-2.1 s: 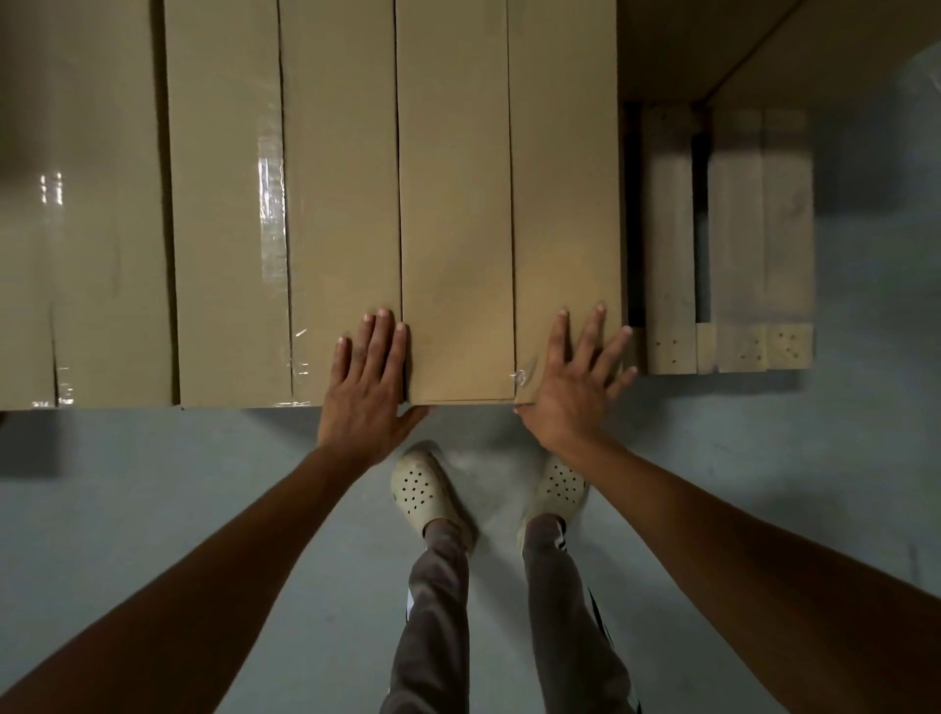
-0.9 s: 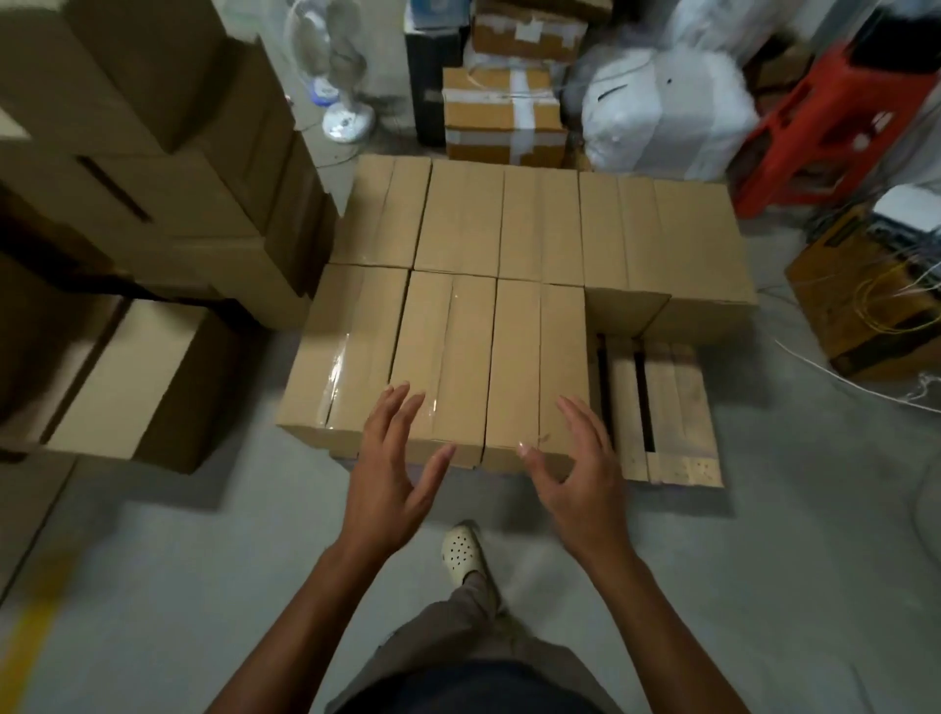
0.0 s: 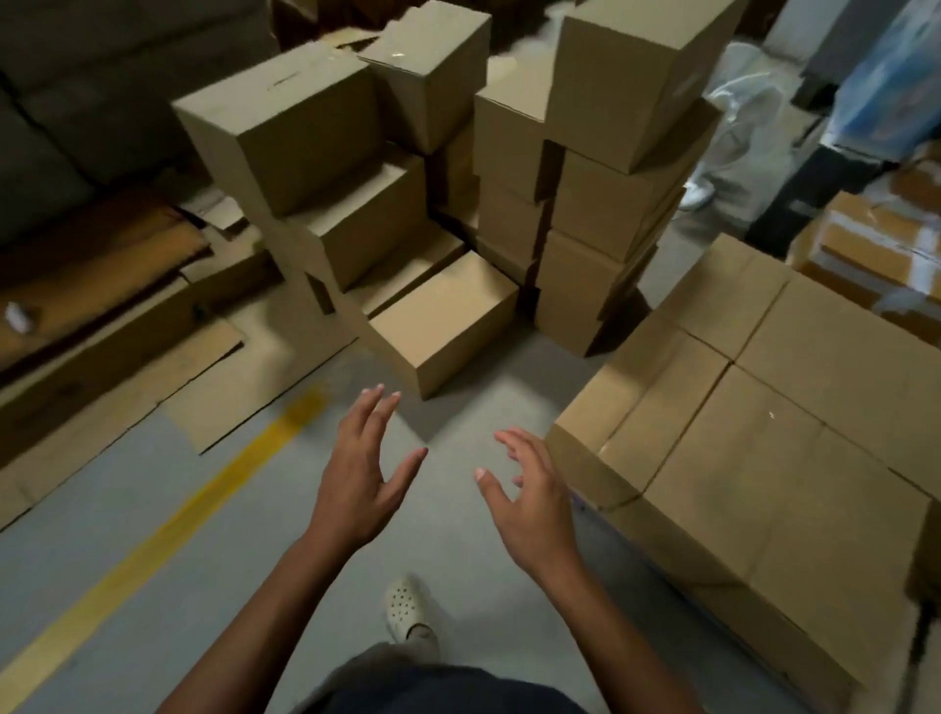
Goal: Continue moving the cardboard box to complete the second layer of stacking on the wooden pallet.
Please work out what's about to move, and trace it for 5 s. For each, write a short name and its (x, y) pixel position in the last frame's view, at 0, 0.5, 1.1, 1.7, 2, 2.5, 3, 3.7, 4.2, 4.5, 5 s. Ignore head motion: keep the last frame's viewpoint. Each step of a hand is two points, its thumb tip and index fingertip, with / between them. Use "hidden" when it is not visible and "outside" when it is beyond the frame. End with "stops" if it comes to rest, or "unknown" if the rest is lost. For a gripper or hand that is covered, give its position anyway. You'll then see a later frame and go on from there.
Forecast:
taped brown cardboard box: (282, 125) (282, 125) (282, 125) (282, 125) (282, 125) (286, 124) (263, 102) (198, 109) (177, 252) (200, 324) (344, 464)
left hand: (422, 447)/(396, 392) (288, 254)/(266, 226) (215, 91)/(187, 80) (160, 58)/(149, 50) (168, 37)/(176, 62) (165, 64)/(182, 93) (146, 41)/(170, 68) outside (116, 49)/(129, 96) (177, 127)/(170, 164) (410, 267)/(393, 324)
right hand: (479, 466)/(493, 428) (358, 280)/(374, 245) (273, 107)/(279, 84) (224, 81)/(245, 77) (265, 101)/(278, 120) (270, 116)/(279, 141) (220, 49)/(250, 96) outside/(185, 13) (70, 163)/(101, 171) (86, 275)/(119, 283) (268, 504)/(307, 531)

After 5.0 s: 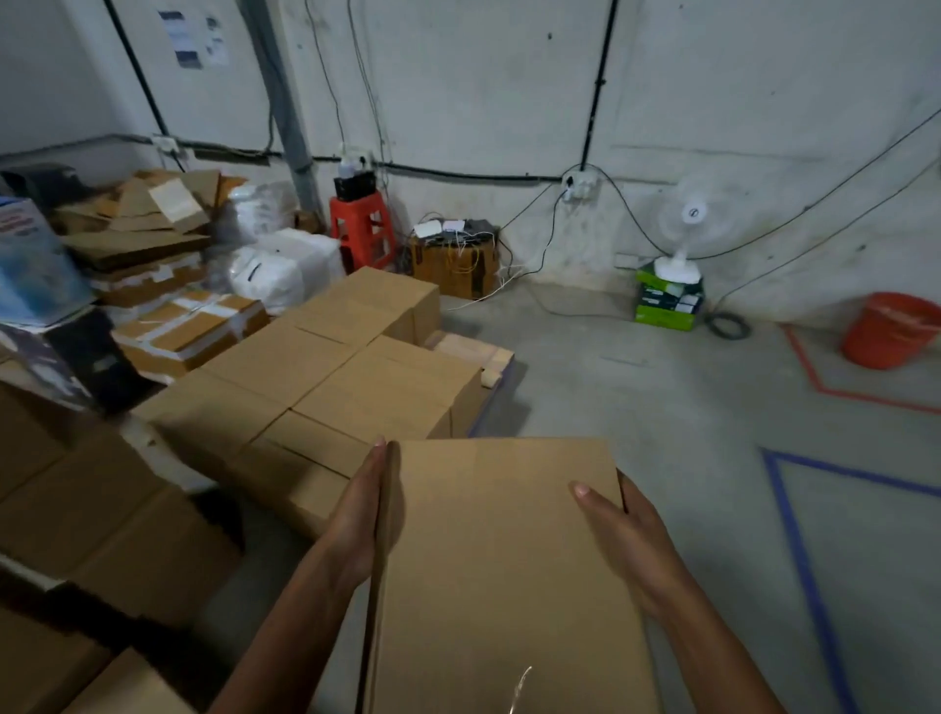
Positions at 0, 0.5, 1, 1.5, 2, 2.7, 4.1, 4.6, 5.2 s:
taped brown cardboard box: (504, 574) (570, 473) (591, 408) (548, 326) (506, 313) (469, 357) (426, 380) stops
left hand: (385, 449)/(425, 467) (523, 340)/(536, 355) (551, 286)/(564, 292) (517, 241)/(523, 249) (503, 232)/(503, 239) (479, 305)/(473, 309) (466, 372)/(470, 373) (492, 364)/(471, 362) (488, 365)/(470, 360)
right hand: (575, 491)/(574, 472) (663, 339)/(640, 376) (645, 274)/(643, 297) (583, 224)/(581, 235) (533, 230)/(534, 248) (510, 292)/(508, 296) (491, 341)/(491, 345) (498, 357)/(479, 349) (489, 350)/(474, 344)

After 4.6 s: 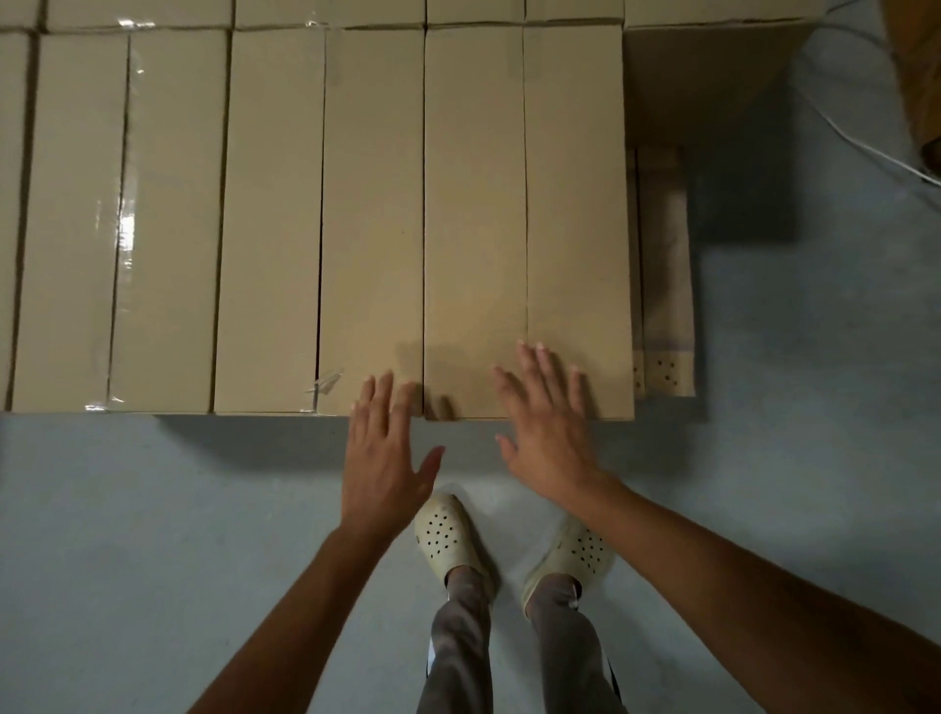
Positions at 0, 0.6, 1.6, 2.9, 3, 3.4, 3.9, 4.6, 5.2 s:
taped brown cardboard box: (526, 224) (528, 228) (456, 232) stops
left hand: (439, 443)/(401, 379) (440, 426)/(426, 364) unknown
right hand: (504, 437)/(500, 364) (487, 413)/(498, 343) unknown

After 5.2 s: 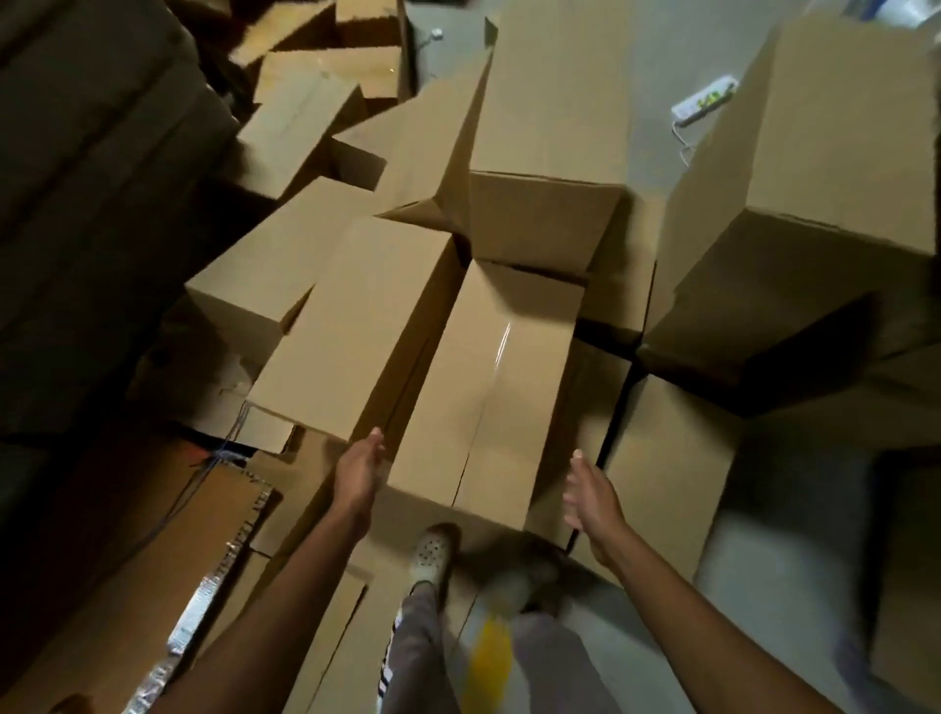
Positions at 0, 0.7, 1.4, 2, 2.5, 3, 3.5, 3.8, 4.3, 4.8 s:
taped brown cardboard box: (488, 390) (490, 391) (574, 511) outside outside outside hidden hidden hidden hidden
left hand: (379, 431)/(390, 440) (374, 427)/(389, 445) (535, 335)/(561, 329) unknown
right hand: (577, 455)/(575, 460) (545, 494)/(534, 512) (908, 679)/(840, 585) unknown

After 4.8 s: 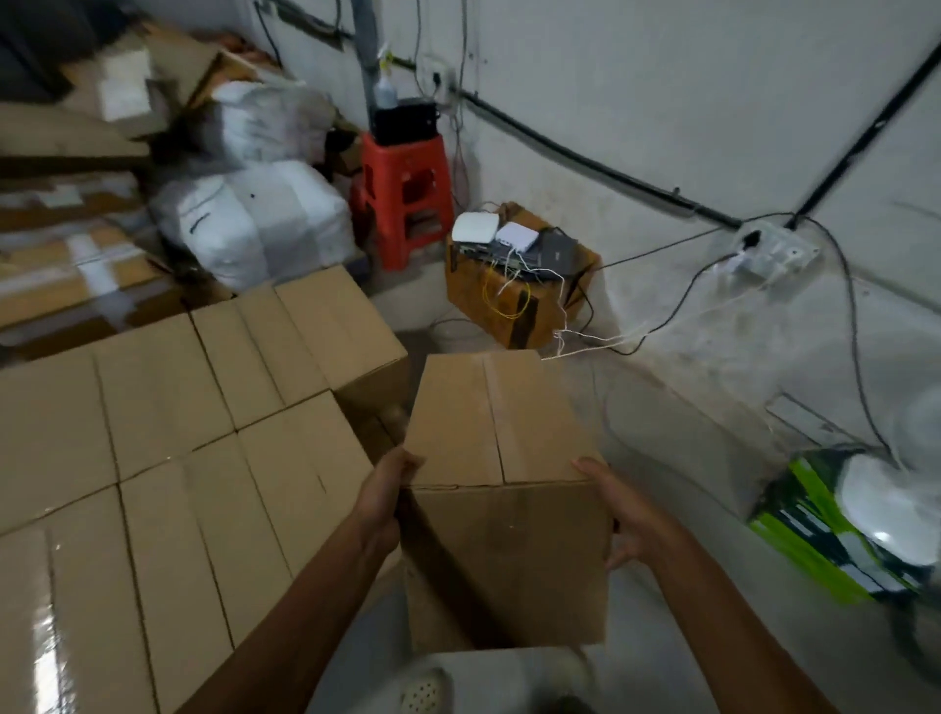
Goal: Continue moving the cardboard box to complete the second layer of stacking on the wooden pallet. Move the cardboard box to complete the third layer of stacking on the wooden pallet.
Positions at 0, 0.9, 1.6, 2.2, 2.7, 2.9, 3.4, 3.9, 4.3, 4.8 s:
taped brown cardboard box: (504, 486) (450, 468) (434, 474) (414, 441) stops
left hand: (422, 461)/(434, 460) (424, 510)/(425, 502) (405, 583)/(430, 584) (386, 551)/(409, 543) (433, 549)/(419, 542) (430, 552)/(406, 521) (427, 553)/(406, 523) (423, 455)/(384, 440) (469, 493)/(416, 466) outside
right hand: (576, 461)/(578, 483) (519, 476)/(517, 470) (507, 514)/(506, 507) (482, 482)/(486, 473) (463, 514)/(459, 475) (466, 529)/(448, 491) (459, 520)/(444, 486) (444, 444)/(452, 404) (509, 476)/(516, 407) (593, 653)/(551, 551)

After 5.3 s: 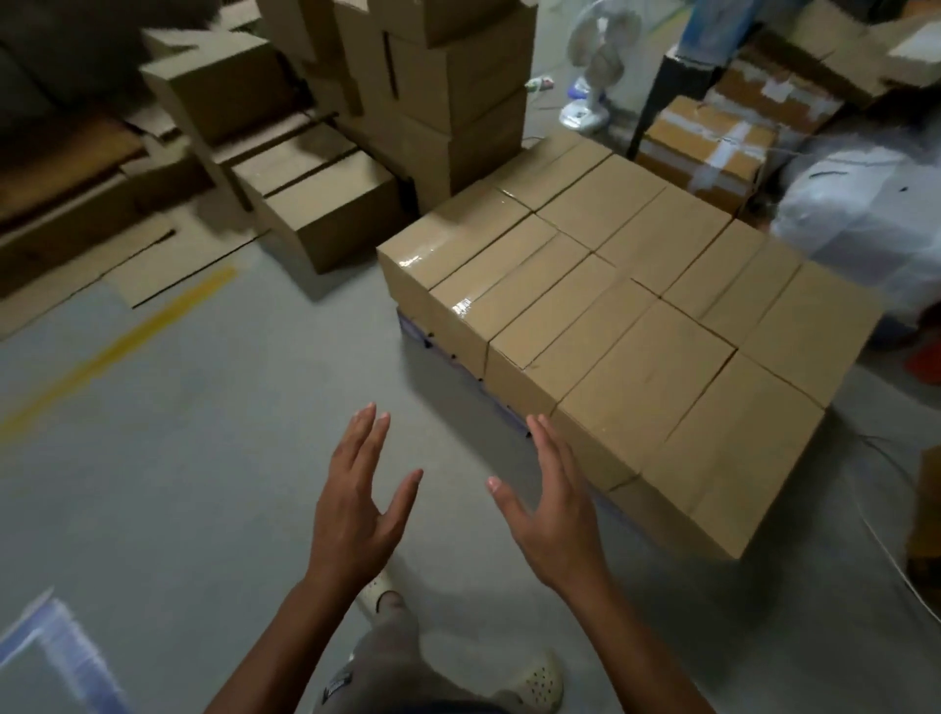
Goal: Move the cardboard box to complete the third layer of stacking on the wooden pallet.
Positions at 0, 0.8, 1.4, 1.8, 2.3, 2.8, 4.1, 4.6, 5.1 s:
taped brown cardboard box: (434, 15) (434, 15) (434, 15) (434, 15) (434, 15) outside (475, 12) outside outside
left hand: (418, 470)/(385, 413) (150, 213)/(125, 182) (167, 21)/outside outside outside outside outside outside outside
right hand: (491, 478)/(531, 412) (207, 211)/(240, 171) (205, 15)/outside outside outside outside outside outside outside

